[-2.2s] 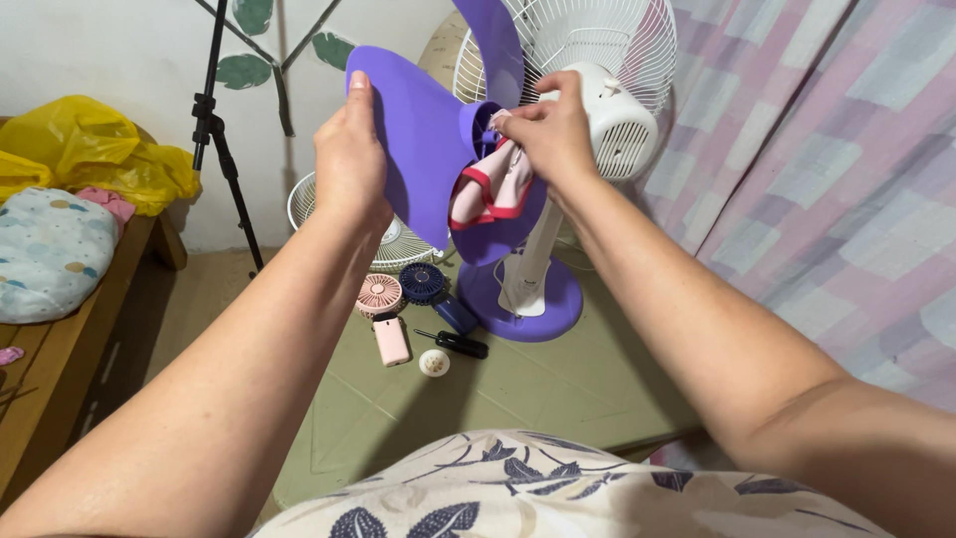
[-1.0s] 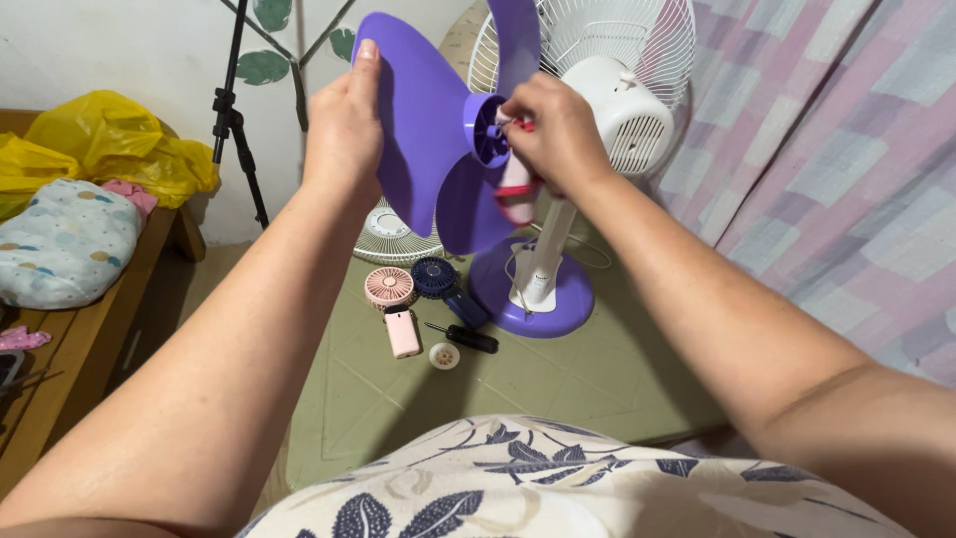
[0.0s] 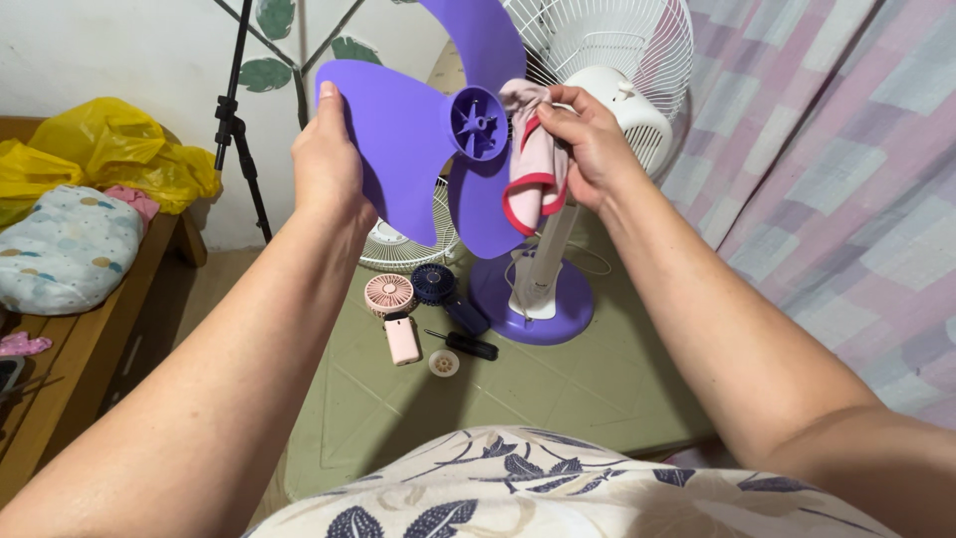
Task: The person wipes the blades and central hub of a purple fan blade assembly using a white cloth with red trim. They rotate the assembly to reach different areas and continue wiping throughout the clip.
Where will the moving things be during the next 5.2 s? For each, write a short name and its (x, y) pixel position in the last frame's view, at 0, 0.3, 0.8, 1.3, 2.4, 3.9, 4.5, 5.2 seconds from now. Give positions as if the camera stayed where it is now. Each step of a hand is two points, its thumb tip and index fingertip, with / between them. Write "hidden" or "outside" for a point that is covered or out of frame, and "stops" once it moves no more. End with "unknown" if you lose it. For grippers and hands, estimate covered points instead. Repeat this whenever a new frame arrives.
purple fan blade assembly: (476, 124) (486, 133) (486, 142) (482, 146) (484, 125) (475, 130) (473, 127) (474, 135)
white cloth with red trim: (533, 161) (523, 176) (498, 194) (500, 205) (497, 169) (492, 198) (493, 199) (520, 187)
left hand: (323, 86)/(369, 92) (344, 81)/(390, 98) (386, 77)/(417, 126) (379, 77)/(413, 119) (356, 81)/(399, 109) (364, 63)/(401, 109) (359, 64)/(394, 114) (333, 63)/(378, 89)
right hand: (543, 107)/(544, 94) (506, 116)/(506, 98) (495, 123)/(525, 96) (494, 134)/(499, 113) (512, 105)/(537, 100) (481, 129)/(494, 99) (477, 138)/(489, 55) (492, 141)/(483, 76)

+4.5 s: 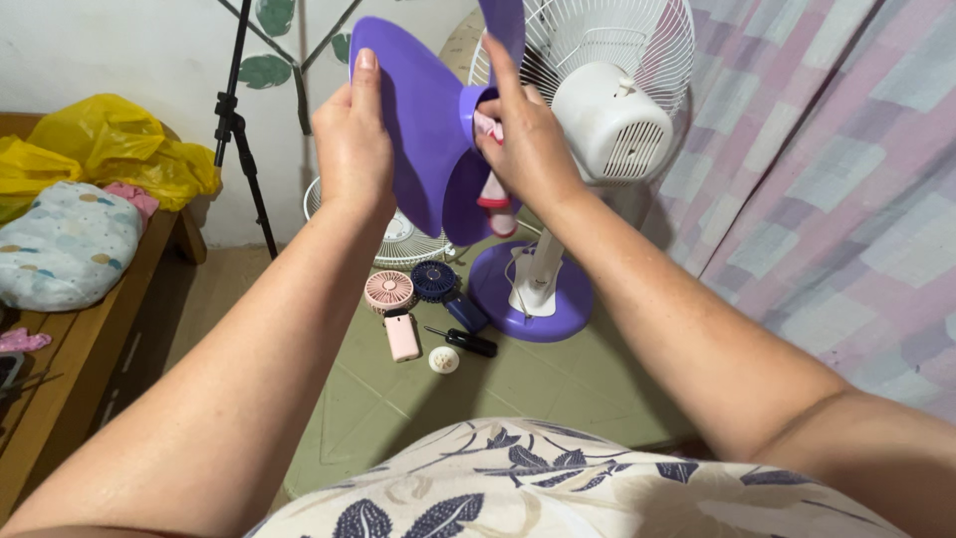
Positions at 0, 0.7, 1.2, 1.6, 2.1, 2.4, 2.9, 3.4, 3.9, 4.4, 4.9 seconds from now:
purple fan blade assembly: (476, 118) (477, 127) (483, 115) (471, 116) (487, 97) (487, 88) (495, 89) (482, 93) (484, 112) (482, 118) (490, 131)
white cloth with red trim: (496, 191) (524, 179) (512, 202) (482, 206) (494, 186) (551, 174) (493, 181) (476, 196) (483, 208) (506, 210) (539, 219)
left hand: (362, 53)/(397, 105) (336, 53)/(380, 79) (333, 63)/(381, 78) (357, 57)/(391, 109) (322, 57)/(374, 78) (314, 61)/(366, 67) (333, 46)/(387, 80) (357, 43)/(393, 91) (388, 54)/(407, 105) (379, 61)/(394, 116) (398, 78)/(394, 126)
right hand: (480, 130)/(493, 45) (495, 133)/(487, 67) (494, 138)/(509, 100) (472, 146)/(481, 92) (492, 123)/(515, 91) (551, 105)/(564, 65) (486, 113)/(523, 87) (478, 120)/(482, 126) (477, 138)/(475, 155) (473, 141)/(489, 160) (486, 165)/(507, 171)

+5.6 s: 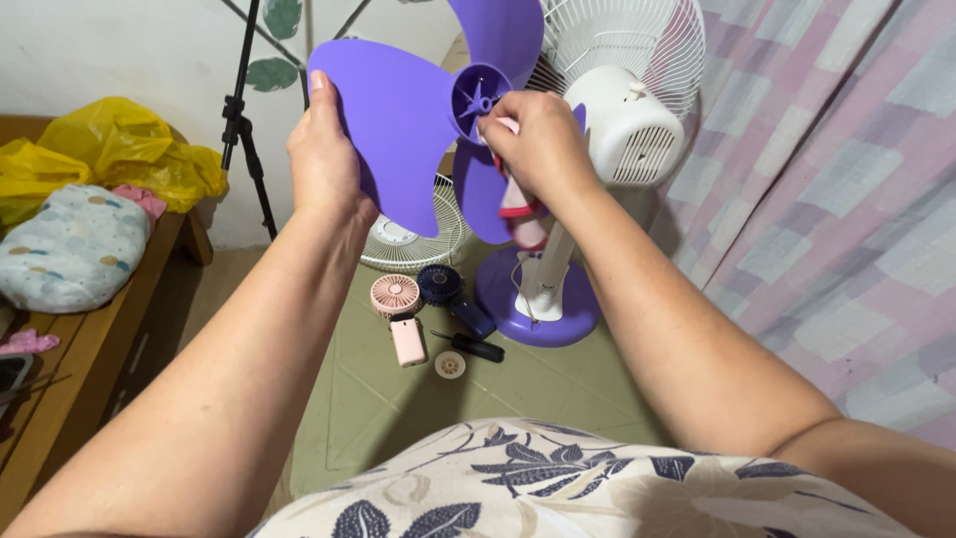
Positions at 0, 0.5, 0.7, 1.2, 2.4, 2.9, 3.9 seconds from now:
purple fan blade assembly: (481, 103) (473, 105) (472, 123) (478, 113) (477, 138) (478, 136) (467, 118)
white cloth with red trim: (520, 203) (523, 161) (493, 195) (513, 184) (487, 215) (520, 198) (478, 192)
left hand: (310, 78)/(361, 86) (310, 85)/(358, 93) (323, 77)/(370, 99) (321, 83)/(367, 93) (348, 82)/(390, 111) (331, 78)/(374, 109) (336, 72)/(381, 106)
right hand: (478, 122)/(494, 121) (505, 85)/(499, 82) (474, 125)/(477, 111) (497, 98)/(499, 89) (479, 138)/(482, 134) (517, 116)/(501, 124) (474, 149)/(472, 112)

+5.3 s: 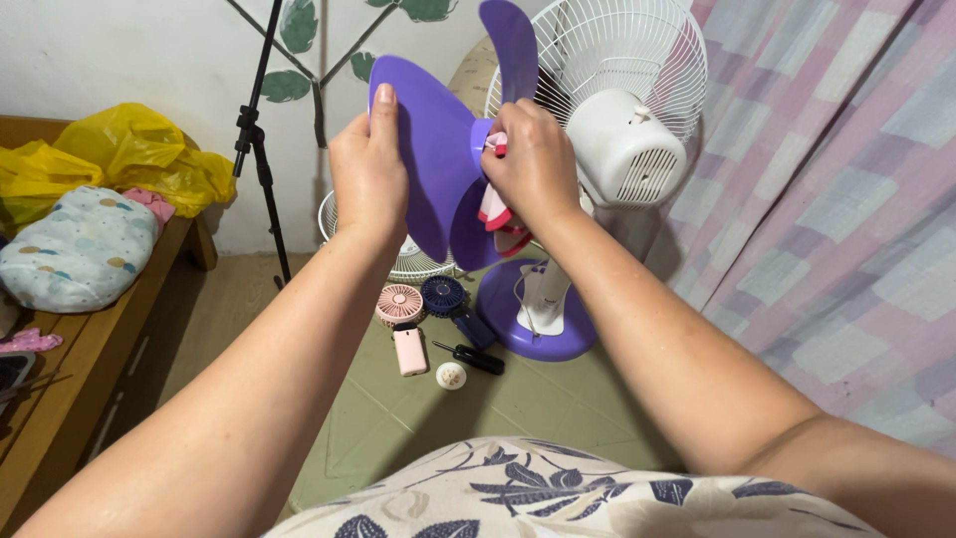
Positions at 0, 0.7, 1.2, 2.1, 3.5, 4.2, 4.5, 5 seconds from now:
purple fan blade assembly: (482, 146) (494, 145) (486, 157) (503, 150) (492, 144) (497, 134) (497, 127) (492, 126)
white cloth with red trim: (497, 206) (545, 185) (520, 203) (560, 183) (531, 224) (503, 225) (489, 221) (482, 219)
left hand: (383, 86)/(404, 146) (346, 105)/(387, 121) (361, 94)/(402, 120) (352, 121)/(395, 129) (332, 98)/(380, 113) (377, 80)/(400, 144) (398, 79)/(400, 144) (414, 73)/(414, 130)
right hand: (492, 147)/(503, 139) (524, 131)/(532, 114) (488, 149)/(494, 129) (540, 111)/(531, 106) (510, 166)/(506, 161) (492, 156)/(501, 149) (494, 161)/(504, 154) (480, 148)/(508, 130)

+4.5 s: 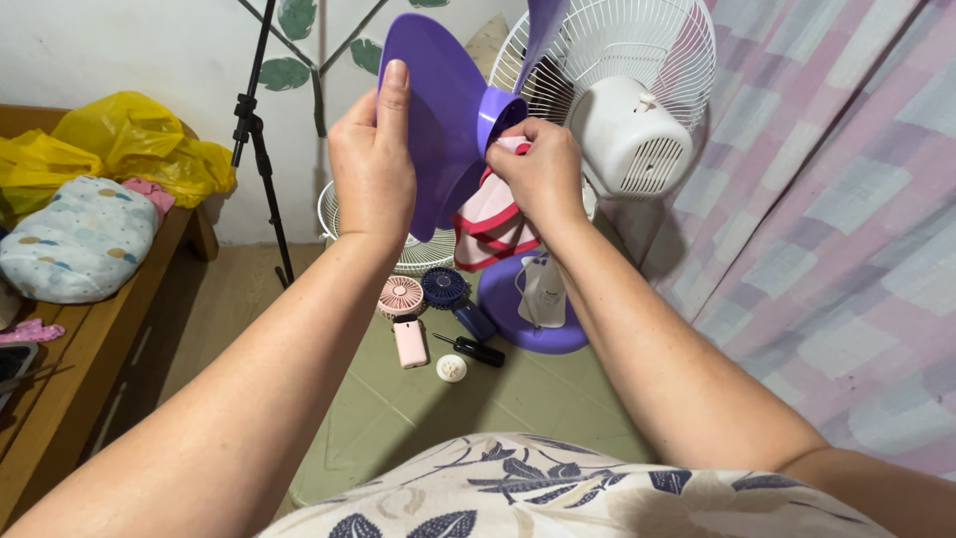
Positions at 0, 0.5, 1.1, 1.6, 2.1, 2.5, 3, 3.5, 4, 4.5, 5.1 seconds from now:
purple fan blade assembly: (497, 120) (493, 118) (482, 117) (484, 117) (475, 128) (479, 128) (479, 135) (486, 136) (488, 116) (489, 136) (450, 148)
white cloth with red trim: (490, 215) (482, 213) (506, 222) (533, 185) (517, 203) (495, 210) (518, 201) (528, 198) (473, 208) (510, 166) (466, 174)
left hand: (396, 69)/(399, 137) (412, 64)/(413, 123) (355, 41)/(378, 86) (317, 71)/(366, 86) (317, 84)/(371, 96) (325, 61)/(375, 85) (315, 77)/(365, 94) (324, 91)/(372, 104) (324, 107)/(372, 106) (364, 71)/(395, 126) (385, 75)/(397, 139)
right hand: (495, 154)/(506, 147) (481, 141)/(509, 122) (495, 161)/(505, 144) (518, 123)/(525, 108) (493, 166)/(501, 119) (494, 150)/(499, 135) (517, 150)/(507, 141) (524, 144)/(525, 122) (463, 166)/(457, 144) (512, 113)/(519, 80) (460, 141)/(454, 117)

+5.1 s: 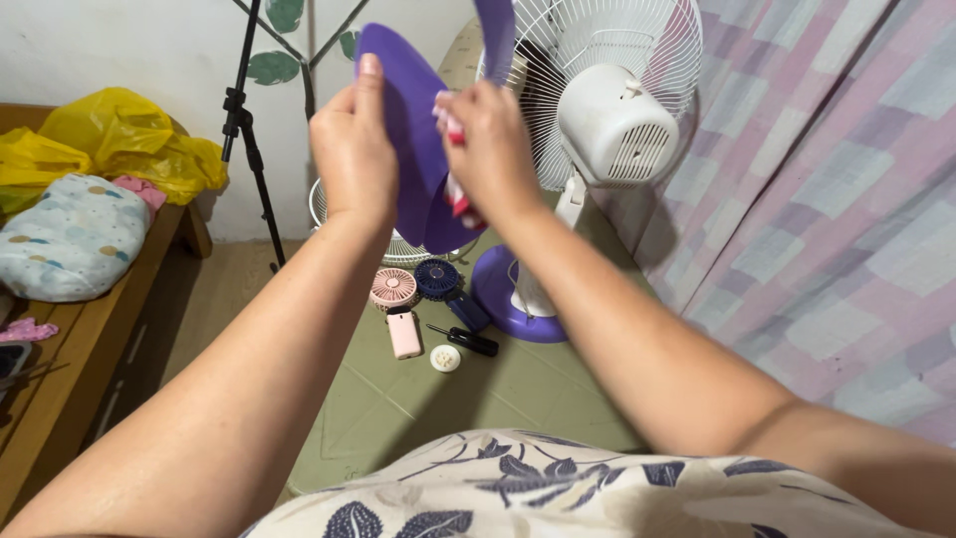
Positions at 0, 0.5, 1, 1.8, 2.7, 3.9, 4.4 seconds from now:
purple fan blade assembly: (436, 134) (440, 137) (490, 131) (442, 64) (462, 77) (496, 141) (490, 136)
white cloth with red trim: (454, 161) (444, 149) (414, 159) (488, 216) (552, 166) (559, 94) (562, 89)
left hand: (368, 62)/(383, 127) (351, 60)/(396, 111) (327, 59)/(384, 92) (269, 79)/(318, 70) (296, 81)/(340, 81) (337, 72)/(376, 94) (325, 66)/(366, 85)
right hand: (448, 129)/(440, 103) (417, 93)/(414, 57) (377, 123)/(365, 89) (490, 169)/(471, 145) (576, 107)/(581, 79) (574, 32)/(581, 7) (552, 27)/outside

